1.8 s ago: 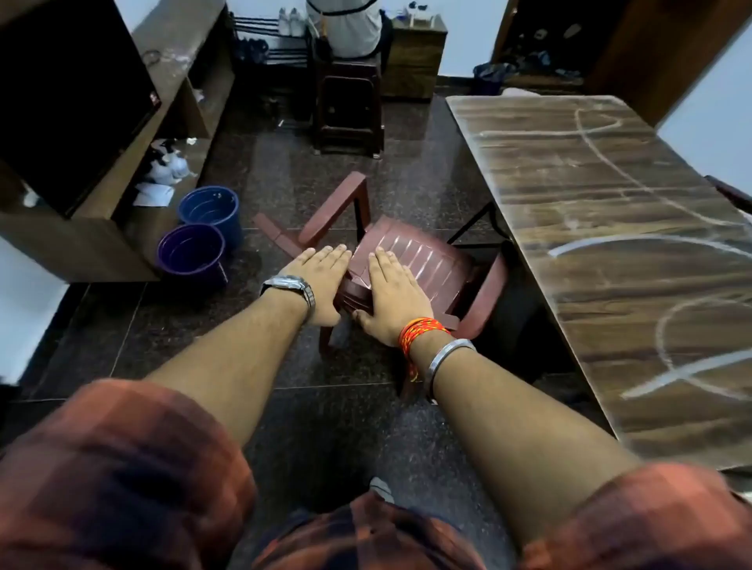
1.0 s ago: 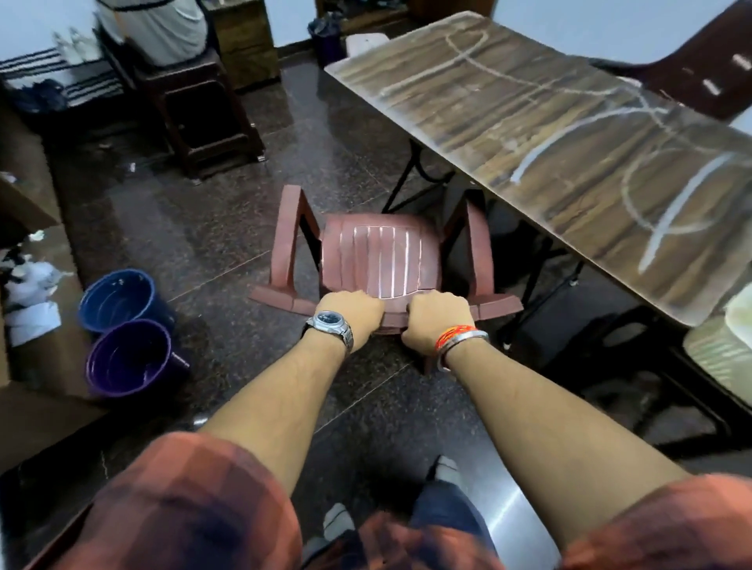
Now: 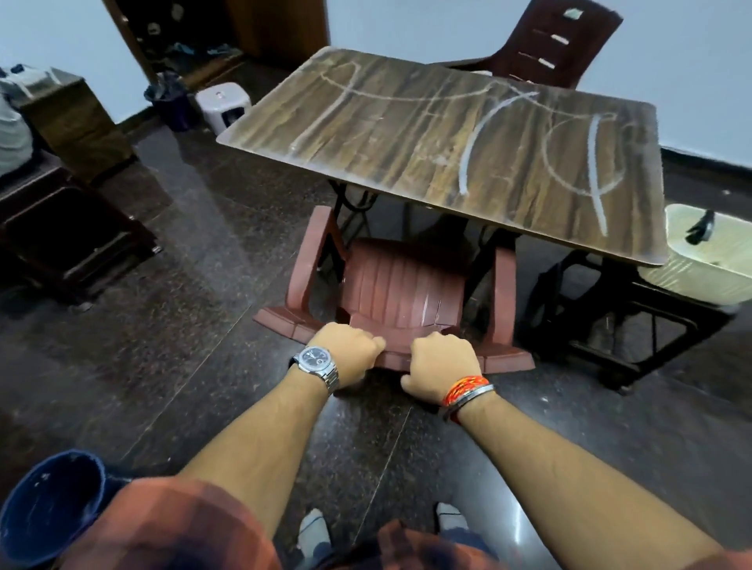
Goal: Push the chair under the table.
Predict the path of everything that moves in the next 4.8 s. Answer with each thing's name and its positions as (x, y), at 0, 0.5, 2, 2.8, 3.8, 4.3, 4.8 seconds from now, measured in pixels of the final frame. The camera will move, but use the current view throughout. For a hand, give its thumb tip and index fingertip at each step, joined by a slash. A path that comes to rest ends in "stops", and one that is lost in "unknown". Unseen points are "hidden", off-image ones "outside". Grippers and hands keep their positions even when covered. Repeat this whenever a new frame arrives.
maroon plastic armchair: (399, 300) (375, 278) (377, 249) stops
left hand: (365, 350)/(371, 344) (327, 302)/(332, 301) (328, 266)/(335, 265) (254, 179)/(244, 155) (179, 28)/(169, 4) (224, 8)/outside outside
right hand: (406, 369)/(419, 354) (370, 330)/(383, 319) (372, 282)/(385, 274) (277, 190)/(294, 159) (196, 34)/(213, 12) (237, 18)/(256, 2) outside

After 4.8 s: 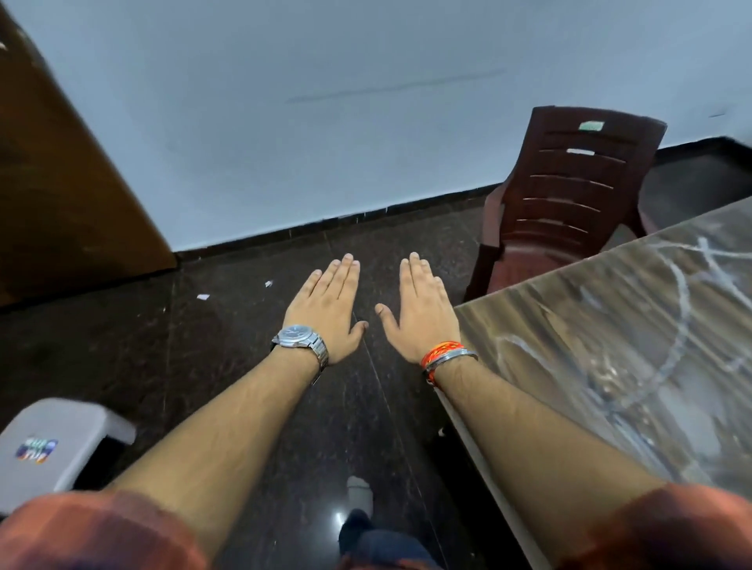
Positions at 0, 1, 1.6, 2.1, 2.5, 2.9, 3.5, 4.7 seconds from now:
maroon plastic armchair with sticker: (564, 206) (564, 206) (564, 206) (564, 206) (564, 206) (558, 201) (548, 204) (545, 220)
left hand: (368, 313)/(352, 255) (431, 121)/(460, 112) (541, 106)/(574, 86) (575, 120)/(606, 114) (580, 123)/(601, 123) (595, 123)/(594, 132) (545, 124)/(549, 129) (540, 146)/(542, 152)
right hand: (382, 303)/(407, 259) (449, 126)/(474, 113) (544, 100)/(578, 95) (568, 105)/(594, 115) (567, 114)/(593, 120) (574, 116)/(575, 122) (519, 126)/(523, 128) (498, 152)/(507, 146)

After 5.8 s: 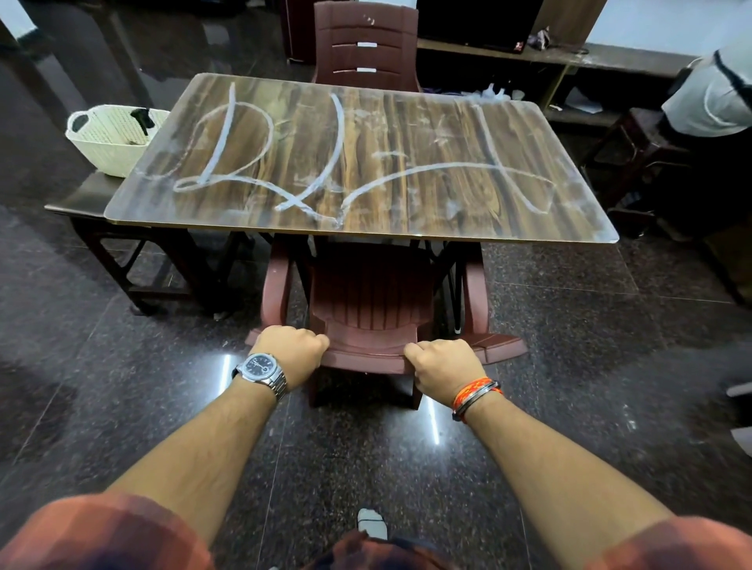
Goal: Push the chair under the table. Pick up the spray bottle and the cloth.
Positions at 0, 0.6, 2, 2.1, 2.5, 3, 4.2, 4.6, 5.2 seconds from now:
maroon plastic armchair with sticker: (374, 311) (369, 308) (302, 282) stops
white spray bottle with black trigger: (143, 125) (143, 125) (143, 125) (143, 125) (143, 125) (143, 125) (133, 118) (108, 107) (63, 95)
left hand: (310, 344)/(314, 342) (313, 342)/(316, 342) (114, 294)/(89, 254) (79, 272)/(51, 230) (35, 203)/(9, 168) (43, 140)/(30, 113) (84, 120)/(86, 105) (100, 120)/(98, 104) (77, 79)/(71, 82)
right hand: (428, 382)/(424, 367) (433, 376)/(427, 365) (172, 274)/(184, 235) (129, 255)/(143, 216) (61, 188)/(74, 153) (59, 132)/(75, 110) (129, 111)/(143, 115) (113, 99)/(110, 98) (120, 127)/(116, 125)

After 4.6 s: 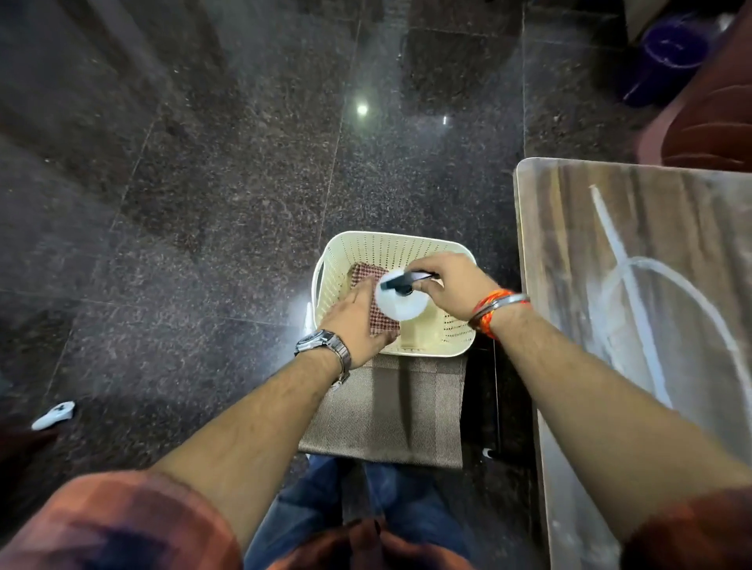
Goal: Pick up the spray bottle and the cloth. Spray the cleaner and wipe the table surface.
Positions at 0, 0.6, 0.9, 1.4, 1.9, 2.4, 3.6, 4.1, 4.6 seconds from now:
white spray bottle with black trigger: (402, 294) (339, 296) (338, 299) (348, 328) (499, 455) (641, 544) (738, 556) (710, 517) (685, 493)
red checkered cloth: (372, 296) (372, 296) (374, 288) (409, 295) (599, 414) outside outside outside outside
left hand: (397, 330)/(368, 271) (358, 256)/(347, 262) (350, 252)/(339, 262) (371, 275)/(363, 283) (579, 384)/(554, 413) (751, 470)/(722, 509) outside outside outside/(746, 422)
right hand: (418, 283)/(405, 277) (392, 298)/(383, 291) (367, 320)/(371, 317) (406, 313)/(416, 287) (601, 408)/(620, 388) outside outside outside outside

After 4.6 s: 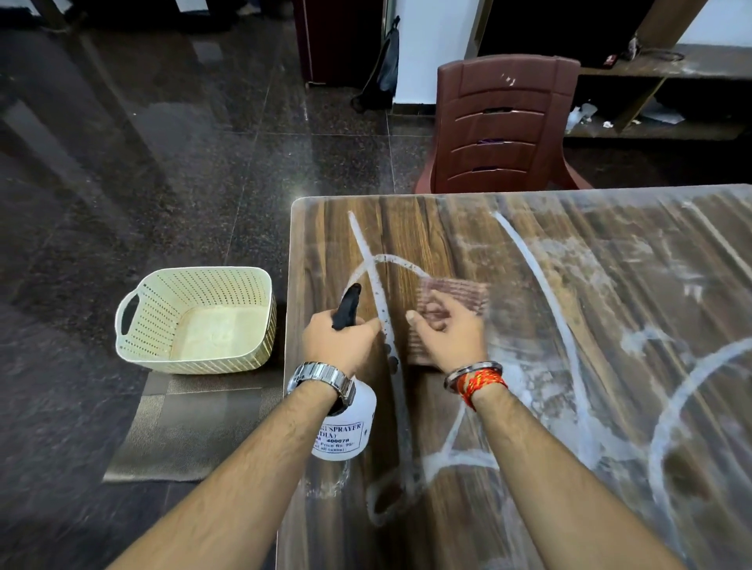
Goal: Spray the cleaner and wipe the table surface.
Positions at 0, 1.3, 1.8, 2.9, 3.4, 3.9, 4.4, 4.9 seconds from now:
white spray bottle with black trigger: (343, 400) (328, 307) (308, 286) (344, 355) (331, 474) outside outside (251, 453)
red checkered cloth: (449, 317) (412, 253) (318, 224) (504, 282) (509, 372) (460, 508) (406, 501) (337, 337)
left hand: (375, 319)/(370, 332) (359, 249)/(347, 256) (335, 235)/(327, 234) (377, 295)/(364, 305) (377, 396)/(365, 407) (393, 517)/(376, 527) (349, 514)/(338, 526) (286, 377)/(277, 389)
right hand: (418, 309)/(433, 288) (386, 256)/(390, 238) (303, 243)/(291, 229) (473, 280)/(480, 260) (478, 373)/(481, 343) (424, 544)/(416, 488) (362, 541)/(360, 485) (305, 353)/(302, 325)

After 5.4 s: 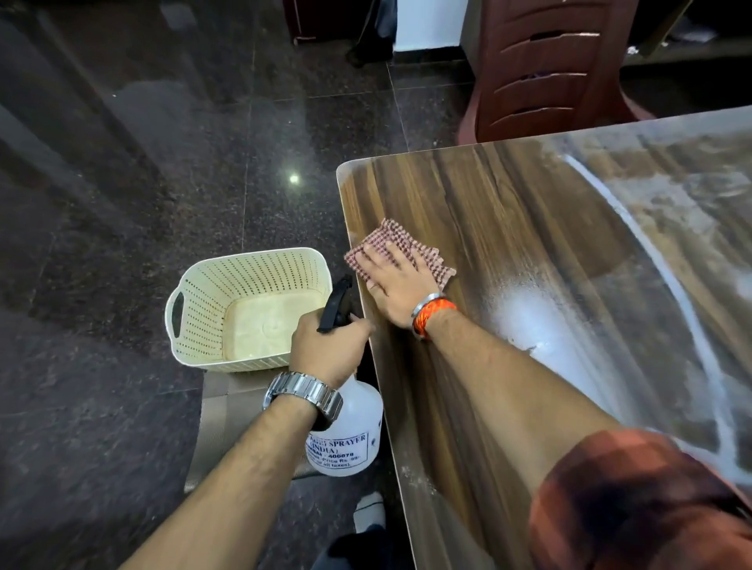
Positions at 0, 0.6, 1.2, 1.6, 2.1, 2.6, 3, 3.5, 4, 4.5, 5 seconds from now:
white spray bottle with black trigger: (342, 405) outside outside outside (703, 425) (688, 359) (665, 318) (622, 274) (592, 256) (593, 237) (599, 239)
red checkered cloth: (399, 261) (507, 529) (706, 531) (737, 457) outside outside (645, 297) (635, 230) (720, 204) (614, 144) (532, 155)
left hand: (364, 326)/(354, 337) (471, 467)/(469, 480) outside (673, 476)/(662, 502) outside (744, 293)/(721, 286) (707, 257)/(696, 252) (654, 210)/(636, 216) (616, 200)/(601, 206) (612, 185)/(599, 190) (606, 188)/(611, 186)
right hand: (373, 282)/(360, 254) outside/(435, 557) (652, 540)/(636, 478) (694, 457)/(678, 412) (729, 423)/(717, 382) outside (611, 327)/(590, 302) (608, 243)/(597, 220) (666, 204)/(683, 197) (590, 164)/(584, 144) (531, 184)/(507, 166)

